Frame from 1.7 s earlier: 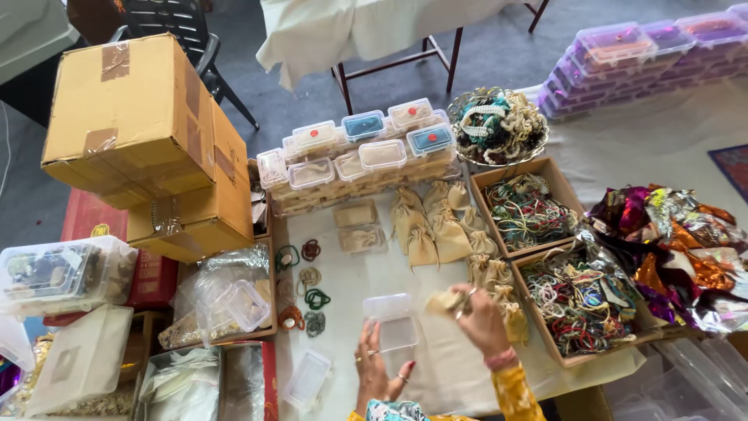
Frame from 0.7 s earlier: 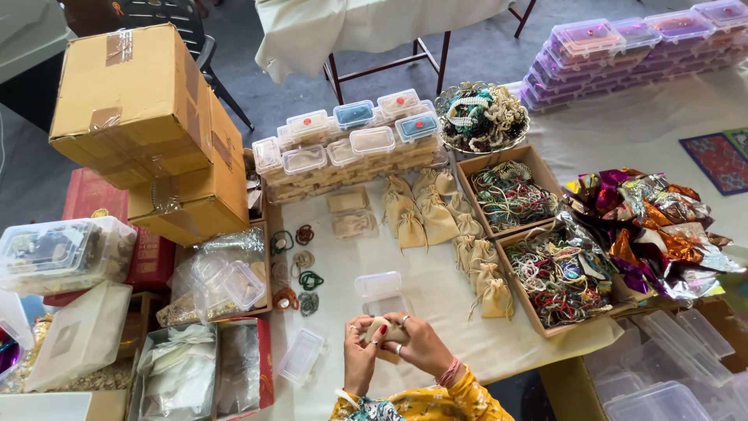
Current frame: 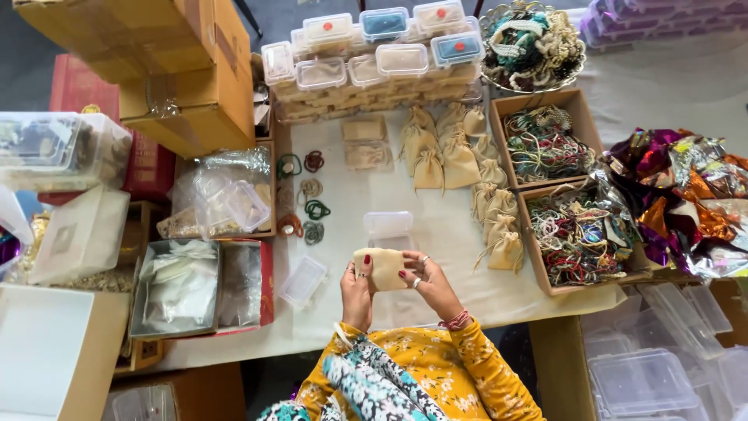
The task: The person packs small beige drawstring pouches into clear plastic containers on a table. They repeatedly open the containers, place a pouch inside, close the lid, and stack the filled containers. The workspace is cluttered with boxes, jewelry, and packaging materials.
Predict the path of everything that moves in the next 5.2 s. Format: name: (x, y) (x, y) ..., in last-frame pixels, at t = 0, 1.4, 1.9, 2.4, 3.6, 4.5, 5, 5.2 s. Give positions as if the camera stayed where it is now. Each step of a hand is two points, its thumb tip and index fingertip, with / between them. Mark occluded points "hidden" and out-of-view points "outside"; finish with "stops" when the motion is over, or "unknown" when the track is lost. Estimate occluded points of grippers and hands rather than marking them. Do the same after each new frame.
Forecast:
beige drawstring pouch: (381, 268) (390, 280) (393, 274) (394, 278) (382, 252) (389, 249) stops
left hand: (363, 260)/(369, 255) (379, 276)/(379, 254) (381, 276)/(386, 267) (380, 275)/(394, 282) (373, 263)/(371, 247) (386, 266)/(382, 241) stops
right hand: (403, 273)/(402, 254) (400, 284)/(390, 262) (404, 277)/(394, 261) (401, 279)/(395, 258) (393, 258)/(385, 246) (398, 252)/(393, 239) stops

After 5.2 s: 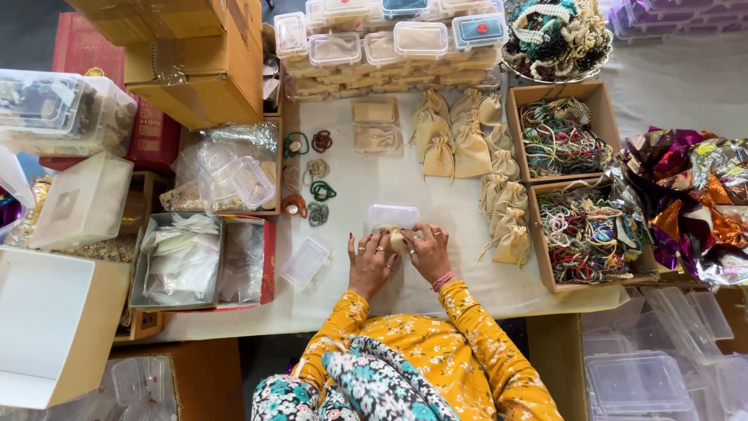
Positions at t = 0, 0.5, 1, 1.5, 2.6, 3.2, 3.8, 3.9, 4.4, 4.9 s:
clear plastic container with hinged lid: (393, 230) (393, 228) (394, 228) (393, 226) (392, 239) (393, 242) (392, 242) (392, 241) (393, 241) (397, 245)
left hand: (394, 256)/(387, 234) (397, 256)/(387, 231) (398, 258)/(384, 231) (403, 265)/(387, 233) (380, 247)/(366, 230) (384, 264)/(380, 236) stops
right hand: (408, 242)/(402, 231) (398, 238)/(399, 231) (400, 242)/(394, 226) (400, 242)/(391, 228) (416, 244)/(408, 223) (406, 263)/(404, 233) stops

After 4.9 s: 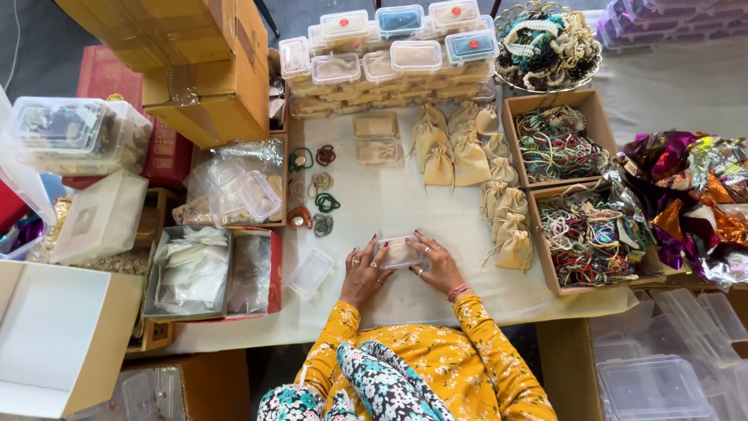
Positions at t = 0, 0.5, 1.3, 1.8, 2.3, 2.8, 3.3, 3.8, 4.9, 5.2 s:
clear plastic container with hinged lid: (399, 253) (399, 252) (388, 205) (375, 142) (374, 135) stops
beige drawstring pouch: (399, 253) (399, 252) (388, 206) (375, 142) (374, 135) stops
clear plastic container with hinged lid: (311, 272) (311, 272) (311, 272) (311, 272) (311, 272) (323, 271) (384, 263) (405, 269) (385, 254) (384, 253)
beige drawstring pouch: (514, 251) (514, 251) (514, 251) (514, 251) (514, 251) (514, 251) (514, 251) (514, 251) (451, 246) (390, 254)
left hand: (392, 272)/(384, 245) (391, 269)/(384, 244) (387, 273)/(369, 244) (387, 274)/(371, 246) (383, 275)/(368, 247) (339, 281)/(308, 255) (386, 276)/(361, 252) (395, 301)/(382, 252) (388, 284)/(363, 244) (387, 284)/(362, 244)
right hand: (411, 268)/(407, 240) (411, 267)/(408, 240) (405, 221)/(407, 202) (389, 172)/(390, 139) (402, 223)/(408, 197) (408, 263)/(411, 238) (402, 271)/(399, 254) (418, 247)/(421, 240) (473, 241)/(471, 237) (419, 248)/(418, 237)

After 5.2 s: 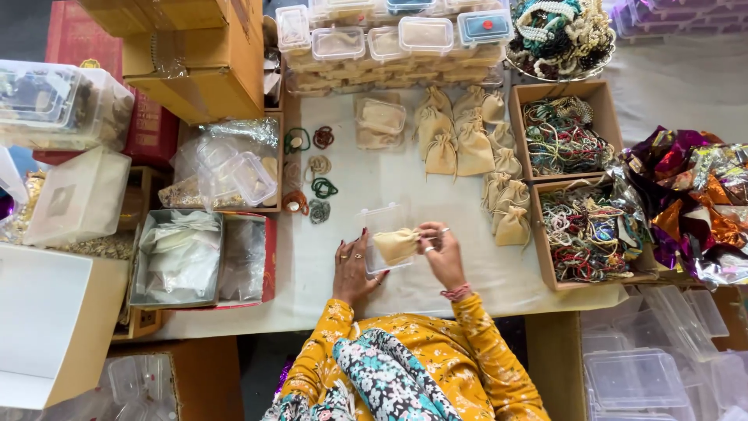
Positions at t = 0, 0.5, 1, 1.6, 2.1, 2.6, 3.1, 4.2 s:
beige drawstring pouch: (395, 244) (387, 254) stops
left hand: (387, 273)/(363, 231) (387, 270)/(375, 244) (385, 272)/(376, 246) (388, 273)/(373, 235) (387, 271)/(377, 242) (382, 263)/(379, 243) (383, 259)/(381, 242) (375, 264)/(373, 247)
right hand: (422, 238)/(421, 226) (405, 252)/(403, 245) (406, 248)/(404, 233) (406, 257)/(392, 245) (407, 255)/(395, 242) (398, 256)/(395, 242) (393, 264)/(394, 241) (389, 273)/(385, 249)

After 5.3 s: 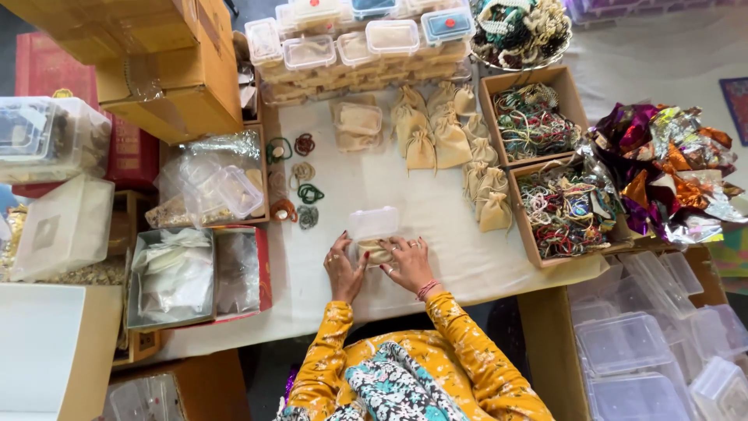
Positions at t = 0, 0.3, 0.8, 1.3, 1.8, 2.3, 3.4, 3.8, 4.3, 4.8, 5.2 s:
clear plastic container with hinged lid: (374, 239) (377, 237) (377, 243) (376, 243) (376, 249) (377, 250) (382, 251) (389, 241) (389, 198) (345, 63) (339, 52)
beige drawstring pouch: (374, 251) (378, 249) (377, 253) (379, 252) (376, 250) (377, 251) (381, 253) (389, 241) (389, 199) (345, 63) (339, 52)
left hand: (369, 254)/(352, 239) (370, 238)/(354, 235) (369, 245)/(355, 239) (365, 250)/(353, 239) (374, 269)/(361, 240) (371, 273)/(364, 244) (373, 272)/(370, 246) (386, 260)/(361, 229) (386, 260)/(365, 236) (385, 267)/(365, 243) (385, 267)/(365, 243)
right hand: (382, 267)/(379, 241) (383, 263)/(381, 239) (387, 249)/(392, 246) (391, 246)/(399, 219) (397, 257)/(392, 243) (393, 271)/(390, 244) (391, 271)/(393, 243) (397, 260)/(404, 235) (401, 213)/(406, 194) (360, 88)/(362, 61) (366, 143)/(372, 113)

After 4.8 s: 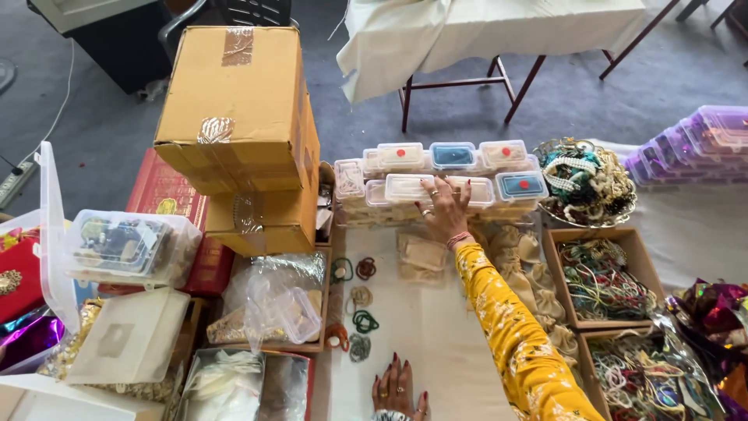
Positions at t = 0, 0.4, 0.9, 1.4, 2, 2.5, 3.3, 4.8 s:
clear plastic container with hinged lid: (424, 254) (424, 254) (419, 254) (450, 220) (385, 186) (350, 176) (355, 180) (355, 180)
beige drawstring pouch: (424, 254) (424, 254) (419, 254) (450, 220) (385, 186) (348, 176) (355, 180) (355, 180)
clear plastic container with beige pouch inside: (423, 274) (423, 274) (423, 274) (423, 274) (423, 274) (423, 274) (412, 263) (348, 149)
left hand: (422, 388)/(403, 357) (422, 387)/(402, 356) (420, 388)/(401, 357) (422, 389)/(403, 359) (425, 389)/(405, 359) (427, 390)/(408, 363) (422, 391)/(403, 359) (412, 366)/(411, 368)
right hand: (417, 204)/(423, 181) (417, 256)/(428, 232) (428, 269)/(432, 243) (462, 235)/(466, 211) (401, 208)/(401, 179) (363, 191)/(361, 171) (407, 275)/(419, 241) (353, 168)/(350, 137)

